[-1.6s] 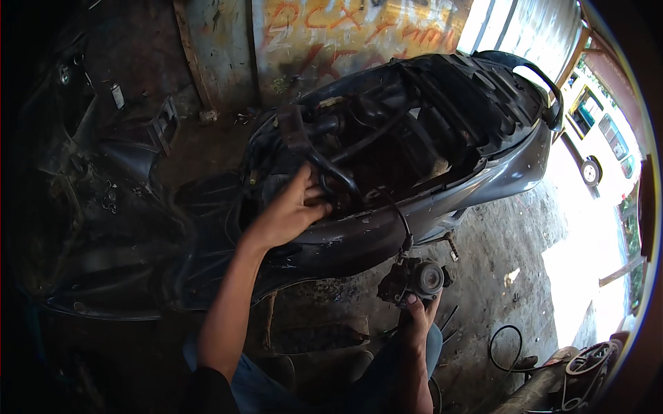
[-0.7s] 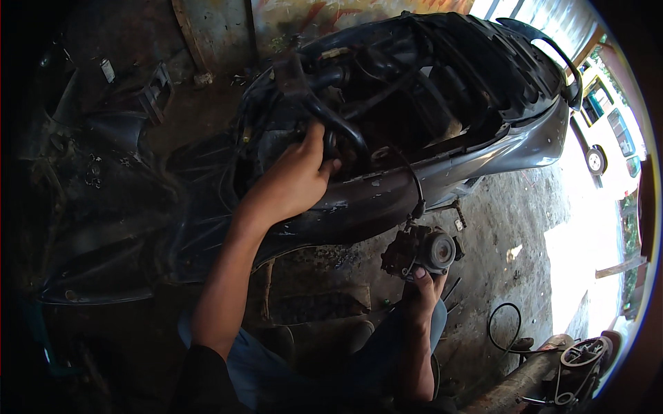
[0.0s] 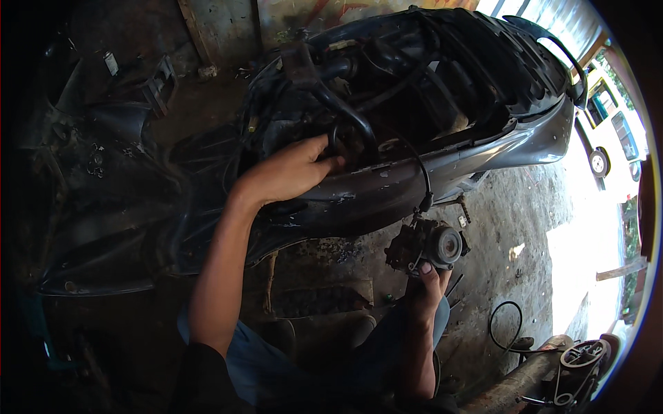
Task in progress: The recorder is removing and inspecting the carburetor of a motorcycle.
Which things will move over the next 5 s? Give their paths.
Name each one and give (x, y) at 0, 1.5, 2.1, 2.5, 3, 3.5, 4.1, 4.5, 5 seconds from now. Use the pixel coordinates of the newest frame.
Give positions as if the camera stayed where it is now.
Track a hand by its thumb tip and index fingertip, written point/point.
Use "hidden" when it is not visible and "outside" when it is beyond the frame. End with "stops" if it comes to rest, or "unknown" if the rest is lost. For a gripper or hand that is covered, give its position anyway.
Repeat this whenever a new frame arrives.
black hose with metal tip: (333, 140) (308, 140) (320, 151) (318, 157) (317, 158) (318, 156) (301, 147) (283, 127) (285, 130)
left hand: (343, 158)/(345, 140) (325, 115)/(312, 139) (334, 133)/(329, 149) (338, 139)/(326, 148) (339, 153)/(337, 152) (330, 149)/(332, 154) (316, 149)/(307, 139) (298, 134)/(294, 125) (299, 135)/(297, 135)

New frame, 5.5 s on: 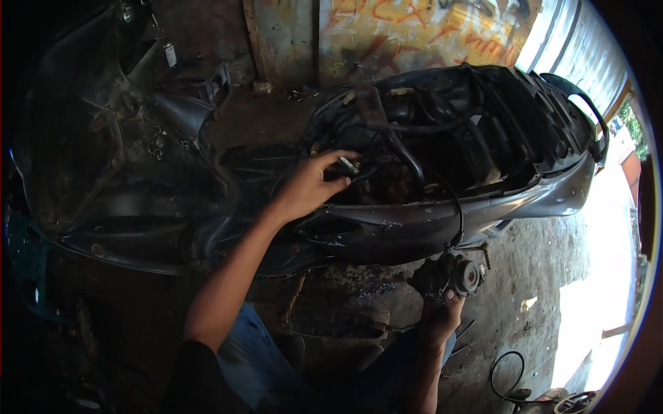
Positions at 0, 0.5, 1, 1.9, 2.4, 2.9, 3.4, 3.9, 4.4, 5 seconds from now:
carburetor: (450, 276) (448, 278) (452, 286) (447, 292) (430, 292) (434, 292) (443, 285) (446, 288) (479, 272) (478, 271)
left hand: (353, 181)/(358, 155) (332, 176)/(339, 149) (287, 222)/(286, 210) (284, 214)/(283, 205) (271, 223)/(267, 204) (401, 294)/(408, 278) (429, 272)/(429, 268) (437, 283)/(434, 279) (448, 289)/(457, 273) (455, 266)/(451, 263)
right hand: (448, 296)/(455, 267) (453, 298)/(455, 267) (463, 305)/(460, 270) (464, 300)/(449, 263) (434, 310)/(441, 281) (454, 308)/(432, 286) (467, 294)/(433, 283) (467, 296)/(436, 286) (487, 290)/(489, 258) (488, 287)/(484, 259)

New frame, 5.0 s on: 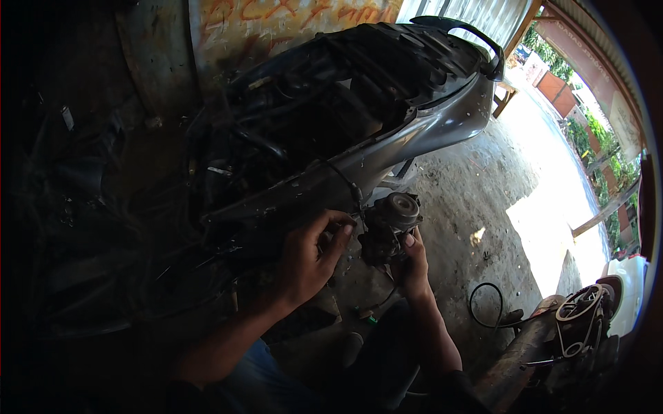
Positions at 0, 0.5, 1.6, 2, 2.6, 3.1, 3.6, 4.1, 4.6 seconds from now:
carburetor: (390, 226) (383, 233) (375, 237) (367, 243) (368, 242) (366, 240) (365, 242) (364, 244) (361, 247)
black throttle cable: (351, 186) (351, 186) (351, 186) (332, 195) (331, 198) stops
left hand: (352, 230)/(349, 228) (351, 223)/(350, 225) (339, 230)/(341, 232) (334, 212)/(339, 212) (331, 208)/(338, 208) (320, 206)/(337, 214) (328, 215)/(338, 220) (331, 212)/(340, 216) (336, 243)/(329, 238)
right hand: (404, 237)/(393, 211) (388, 250)/(395, 220) (373, 259)/(396, 220) (365, 267)/(385, 214) (365, 269)/(383, 215) (372, 262)/(385, 227) (373, 263)/(384, 224) (368, 267)/(390, 232) (367, 265)/(381, 234)

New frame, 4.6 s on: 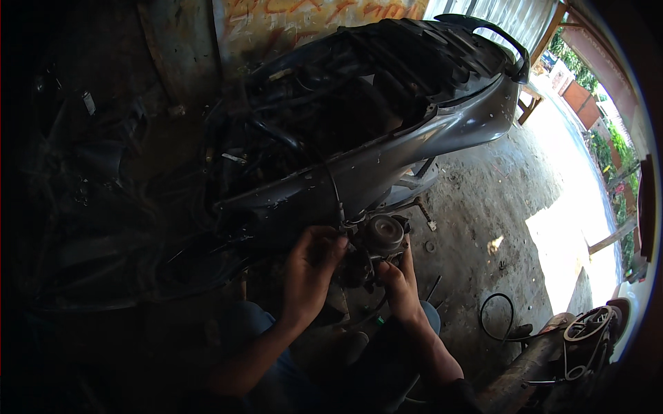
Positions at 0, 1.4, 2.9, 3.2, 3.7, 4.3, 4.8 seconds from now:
left hand: (346, 239)/(341, 234) (346, 236)/(345, 231) (349, 231)/(348, 231) (344, 229)/(345, 222) (337, 230)/(343, 218) stops
right hand: (378, 265)/(396, 234) (384, 260)/(403, 225) (376, 263)/(412, 226) (370, 262)/(408, 226) (365, 263)/(392, 220) (375, 260)/(391, 231) (378, 262)/(395, 224)

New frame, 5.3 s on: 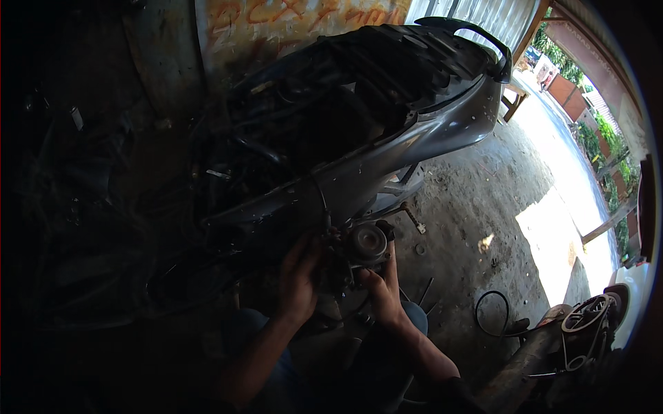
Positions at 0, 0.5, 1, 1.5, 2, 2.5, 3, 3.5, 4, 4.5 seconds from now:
carburetor: (356, 252) (355, 253) (359, 251) (361, 250) (359, 249) (364, 248) (376, 247) (375, 241) (386, 244) (402, 239)
black throttle cable: (324, 207) (324, 207) (324, 207) (324, 207) (324, 207) (324, 207) (339, 194) (332, 198) (330, 192) (344, 207)
left hand: (317, 242)/(328, 227) (312, 242)/(320, 220) (317, 241)/(318, 217) (318, 241)/(322, 220) (319, 239)/(329, 225) (313, 226)/(330, 222) (352, 199)/(360, 213) (345, 204)/(343, 216) (339, 191)/(345, 217) (362, 227)/(360, 225)
right hand: (358, 272)/(383, 234) (358, 273)/(383, 234) (361, 271)/(379, 235) (362, 269)/(380, 228) (363, 268)/(382, 235) (371, 266)/(370, 234) (399, 250)/(364, 241) (380, 260)/(394, 222) (398, 256)/(388, 228) (424, 247)/(388, 232)

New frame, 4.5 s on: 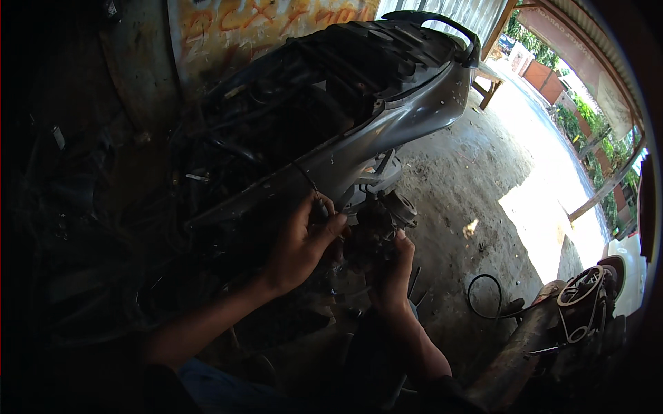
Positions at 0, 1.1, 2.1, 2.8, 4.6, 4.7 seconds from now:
carburetor: (381, 227) (404, 221) (391, 292) (386, 278) hidden hidden
black throttle cable: (318, 197) (339, 195) (319, 190) (315, 212) (332, 204) (333, 201)
left hand: (338, 215)/(337, 214) (353, 241)/(353, 235) (322, 266)/(325, 257) (305, 263)/(308, 255) (318, 189)/(326, 179) (317, 189)/(324, 180)
right hand: (404, 232)/(367, 221) (409, 226)/(427, 218) (380, 292)/(400, 286) (380, 282)/(395, 275) (365, 247)/(363, 247) (364, 243)/(363, 240)

